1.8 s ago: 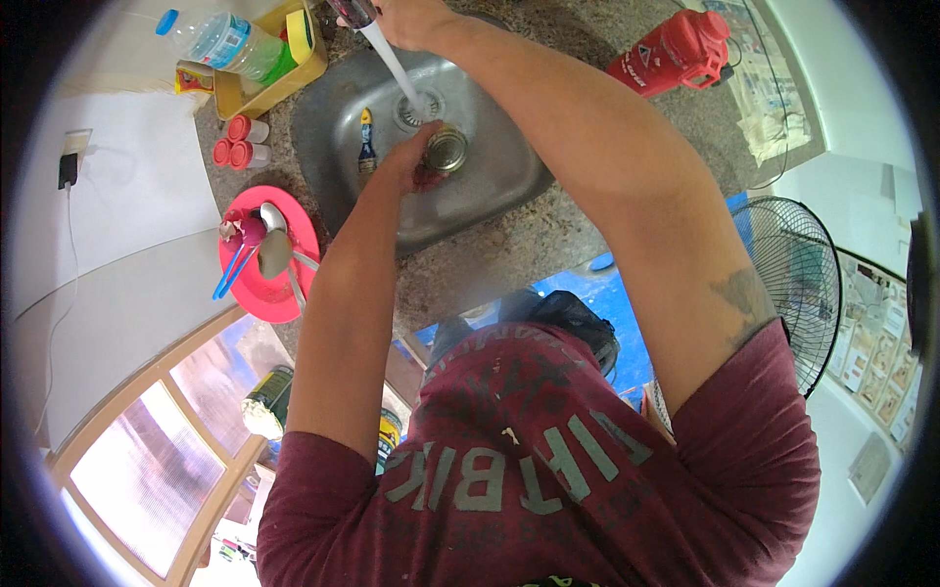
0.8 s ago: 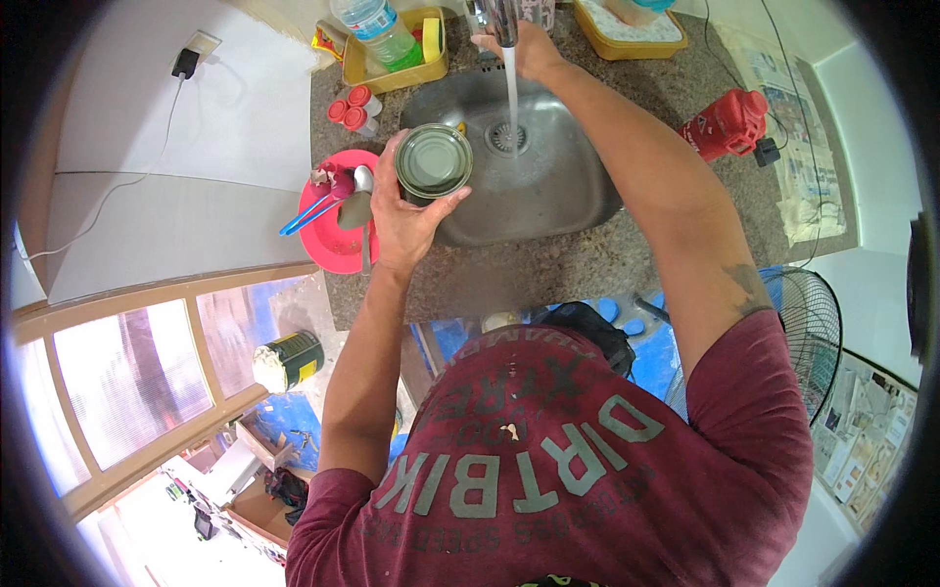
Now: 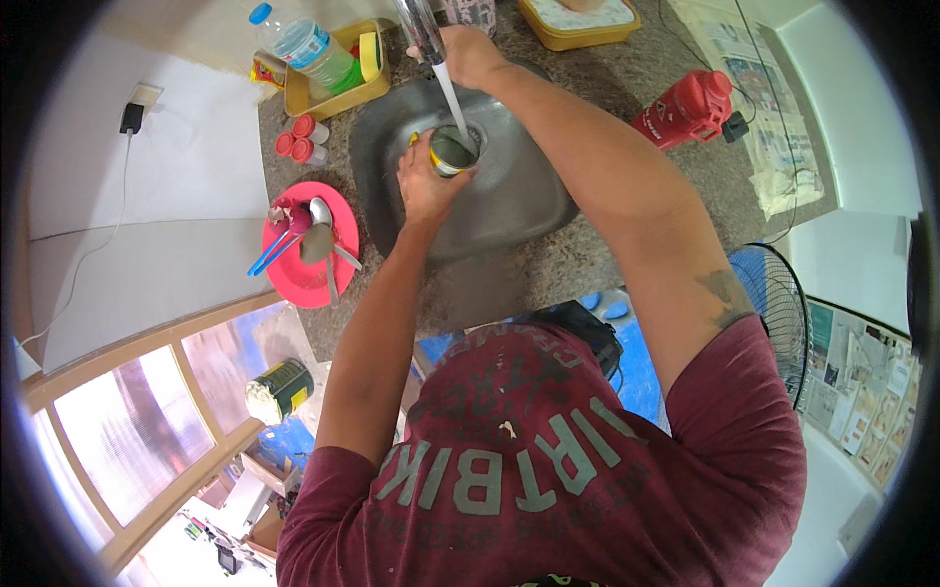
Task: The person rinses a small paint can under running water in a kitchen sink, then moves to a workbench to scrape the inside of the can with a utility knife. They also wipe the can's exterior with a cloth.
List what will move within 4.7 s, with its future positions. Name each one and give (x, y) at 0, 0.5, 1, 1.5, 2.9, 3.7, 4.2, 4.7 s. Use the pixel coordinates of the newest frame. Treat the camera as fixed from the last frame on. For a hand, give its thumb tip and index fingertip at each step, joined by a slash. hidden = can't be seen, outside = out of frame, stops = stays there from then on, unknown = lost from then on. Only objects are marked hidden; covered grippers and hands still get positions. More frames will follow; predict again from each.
small yellow tin can: (452, 150) (485, 185) (475, 180) (413, 349) (349, 510) (303, 511) (225, 469) (184, 436)
left hand: (471, 172)/(429, 131) (500, 166)/(480, 190) (501, 202)/(439, 170) (445, 365)/(388, 332) (344, 521)/(342, 507) (295, 518)/(297, 505) (223, 471)/(222, 465) (186, 438)/(179, 434)
right hand: (417, 53)/(418, 45) (430, 47)/(428, 46) (430, 33)/(433, 28) (506, 88)/(501, 78) (298, 431)/(296, 424) (350, 490)/(345, 476) (261, 463)/(255, 452) (243, 431)/(242, 418)

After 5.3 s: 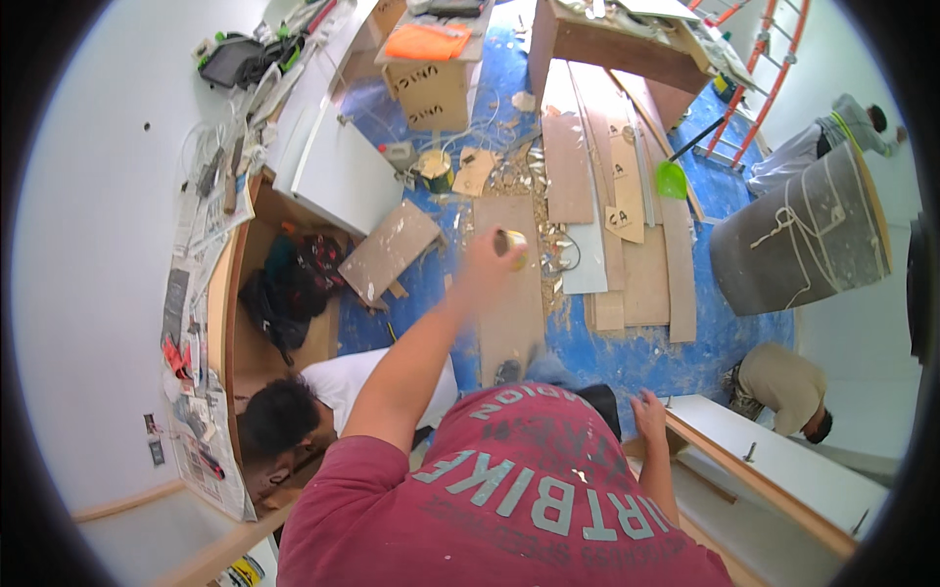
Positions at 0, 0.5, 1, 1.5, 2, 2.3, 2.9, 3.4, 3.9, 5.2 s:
small yellow tin can: (510, 247) (394, 226) (394, 137) (408, 57) (412, 40) (425, 30) (409, 77) (370, 99) (370, 88) (505, 8)
left hand: (521, 250)/(496, 228) (378, 208)/(395, 221) (374, 128)/(395, 138) (395, 46)/(407, 56) (401, 30)/(411, 40) (412, 20)/(419, 29) (394, 73)/(396, 81) (348, 108)/(363, 99) (346, 90)/(364, 87) outside/(503, 3)
right hand: (632, 399)/(642, 390) (613, 246)/(619, 236) (581, 147)/(585, 139) (572, 88)/(580, 88) (572, 60)/(576, 59) (565, 40)/(567, 39) (520, 50)/(516, 49) (505, 55)/(500, 55) (509, 54)/(505, 54) (605, 147)/(605, 153)

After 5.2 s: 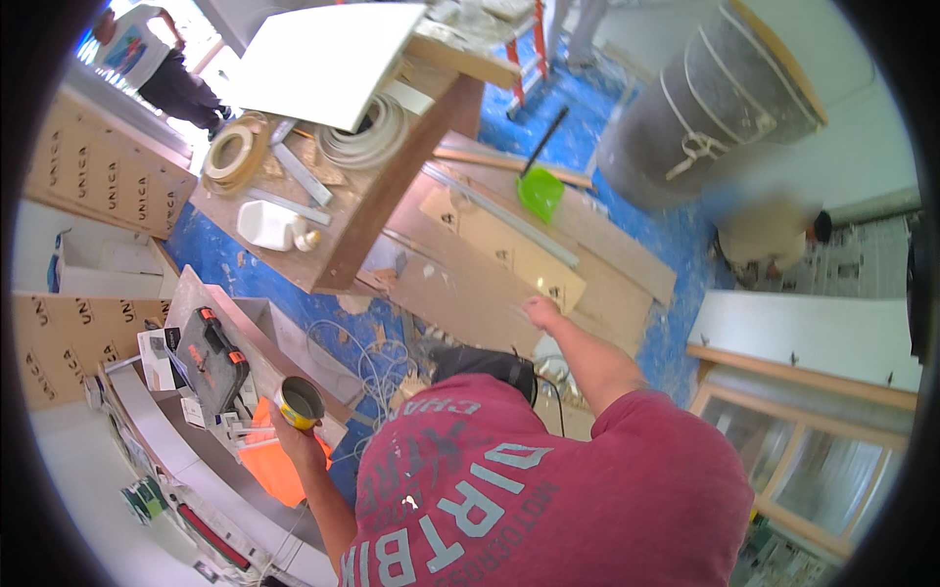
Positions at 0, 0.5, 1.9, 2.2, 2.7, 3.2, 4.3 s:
small yellow tin can: (301, 404) (312, 402) (355, 507) (371, 525) (495, 551) (586, 532) (485, 557)
left hand: (269, 408)/(284, 393) (274, 405)/(303, 390) (342, 524)/(340, 504) (367, 543)/(361, 527) (502, 566)/(491, 555) (600, 540)/(585, 534) (491, 576)/(483, 562)
right hand: (519, 310)/(519, 307) (552, 374)/(553, 371) (426, 272)/(428, 271) (371, 301)/(373, 296) (356, 381)/(359, 375) (363, 480)/(362, 474) (429, 311)/(433, 306)

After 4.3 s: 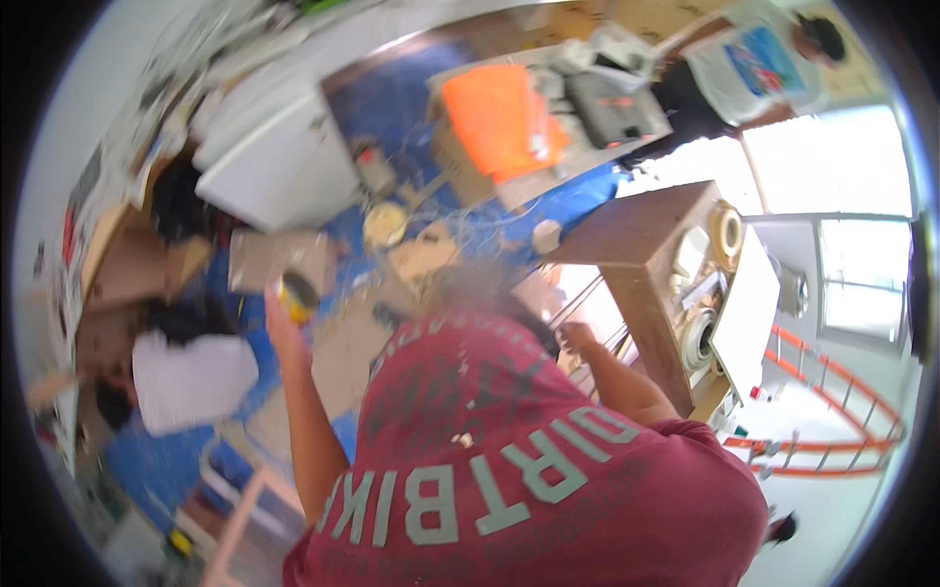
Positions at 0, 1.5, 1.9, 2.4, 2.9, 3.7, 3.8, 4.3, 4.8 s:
small yellow tin can: (297, 296) (474, 183) (460, 198) (418, 201) (443, 149) (598, 82) (602, 81) (610, 96) (628, 104)
yellow-handled pliers: hidden hidden hidden hidden hidden hidden hidden (743, 136) (720, 119)
left hand: (269, 297)/(282, 286) (472, 149)/(475, 164) (455, 167)/(466, 174) (407, 174)/(424, 182) (409, 127)/(433, 135) (588, 62)/(608, 78) (595, 62)/(610, 78) (605, 71)/(615, 92) (620, 73)/(632, 94)
right hand: (558, 328)/(556, 331) (545, 331)/(540, 330) (539, 355)/(535, 354) (557, 232)/(563, 220) (569, 198)/(568, 186) (676, 175)/(672, 170) (680, 178)/(677, 173) (723, 186)/(721, 185) (728, 139)/(703, 127)

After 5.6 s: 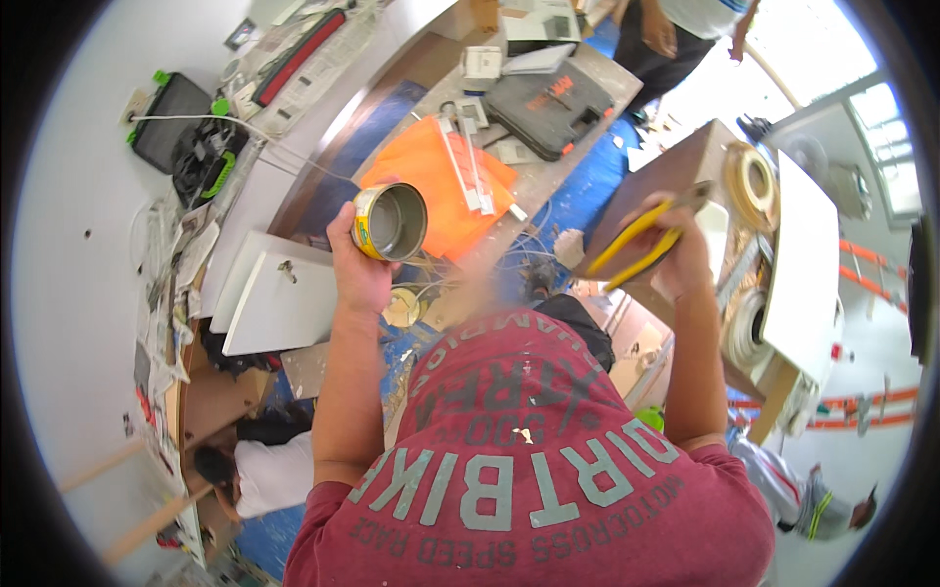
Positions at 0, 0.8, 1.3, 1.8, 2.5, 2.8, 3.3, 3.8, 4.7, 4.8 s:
small yellow tin can: (389, 223) (480, 333) (549, 392) (547, 415) (541, 440) (521, 447) (486, 471) (498, 493) (492, 514) (491, 517)
yellow-handled pliers: (646, 239) (543, 442) (541, 477) (535, 480) (519, 506) (495, 512) (454, 522) (470, 535) (472, 556) (471, 560)
left hand: (340, 200)/(394, 180) (483, 313)/(506, 304) (570, 389)/(579, 370) (567, 410)/(576, 398) (558, 440)/(574, 427) (533, 446)/(555, 437) (491, 472)/(522, 467) (504, 498)/(534, 485) (506, 520)/(528, 507) (506, 522)/(525, 514)
right hand: (668, 211)/(649, 200) (511, 443)/(505, 439) (502, 474)/(495, 445) (499, 469)/(495, 454) (486, 494)/(488, 469) (465, 499)/(465, 476) (435, 511)/(435, 492) (447, 518)/(450, 513) (451, 539)/(453, 521) (448, 544)/(451, 522)

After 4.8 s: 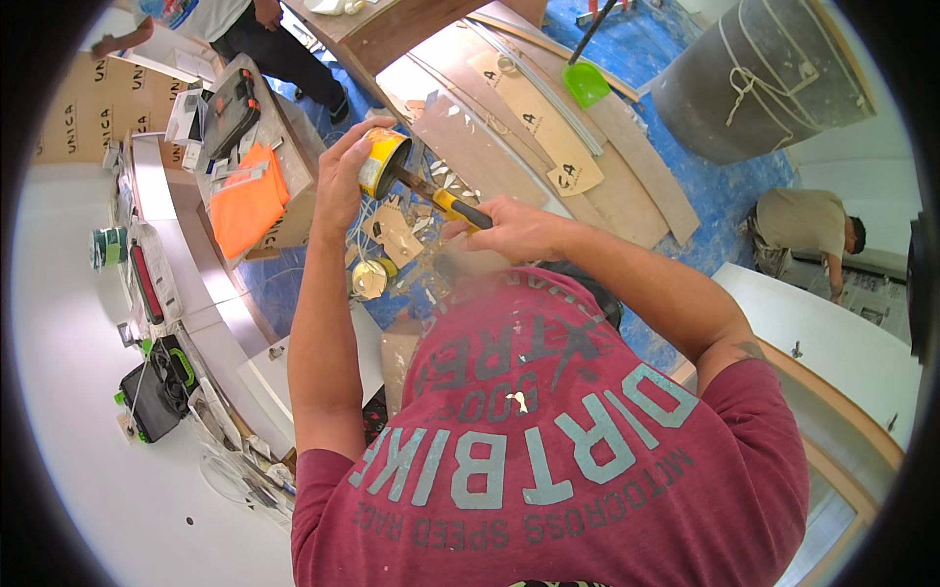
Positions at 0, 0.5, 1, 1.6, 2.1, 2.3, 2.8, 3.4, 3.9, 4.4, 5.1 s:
small yellow tin can: (383, 163) (376, 167) (376, 160) (376, 151) (389, 153) (386, 152) (379, 152) (390, 150) (390, 150) (395, 149) (404, 142)
yellow-handled pliers: (444, 200) (439, 208) (440, 203) (442, 196) (443, 198) (445, 196) (448, 195) (452, 190) (452, 194) (455, 191) (459, 185)
left hand: (367, 139)/(392, 124) (355, 146)/(385, 128) (357, 146)/(380, 121) (354, 132)/(381, 115) (373, 134)/(396, 118) (370, 131)/(392, 116) (356, 137)/(383, 115) (372, 123)/(396, 116) (367, 127)/(394, 111) (370, 124)/(398, 110) (390, 113)/(413, 107)
right hand: (469, 249)/(450, 239) (459, 259)/(446, 250) (471, 246)/(446, 242) (473, 245)/(438, 225) (472, 244)/(444, 236) (473, 240)/(451, 241) (484, 243)/(444, 226) (491, 228)/(461, 219) (492, 235)/(463, 232) (489, 234)/(461, 228) (498, 230)/(467, 224)

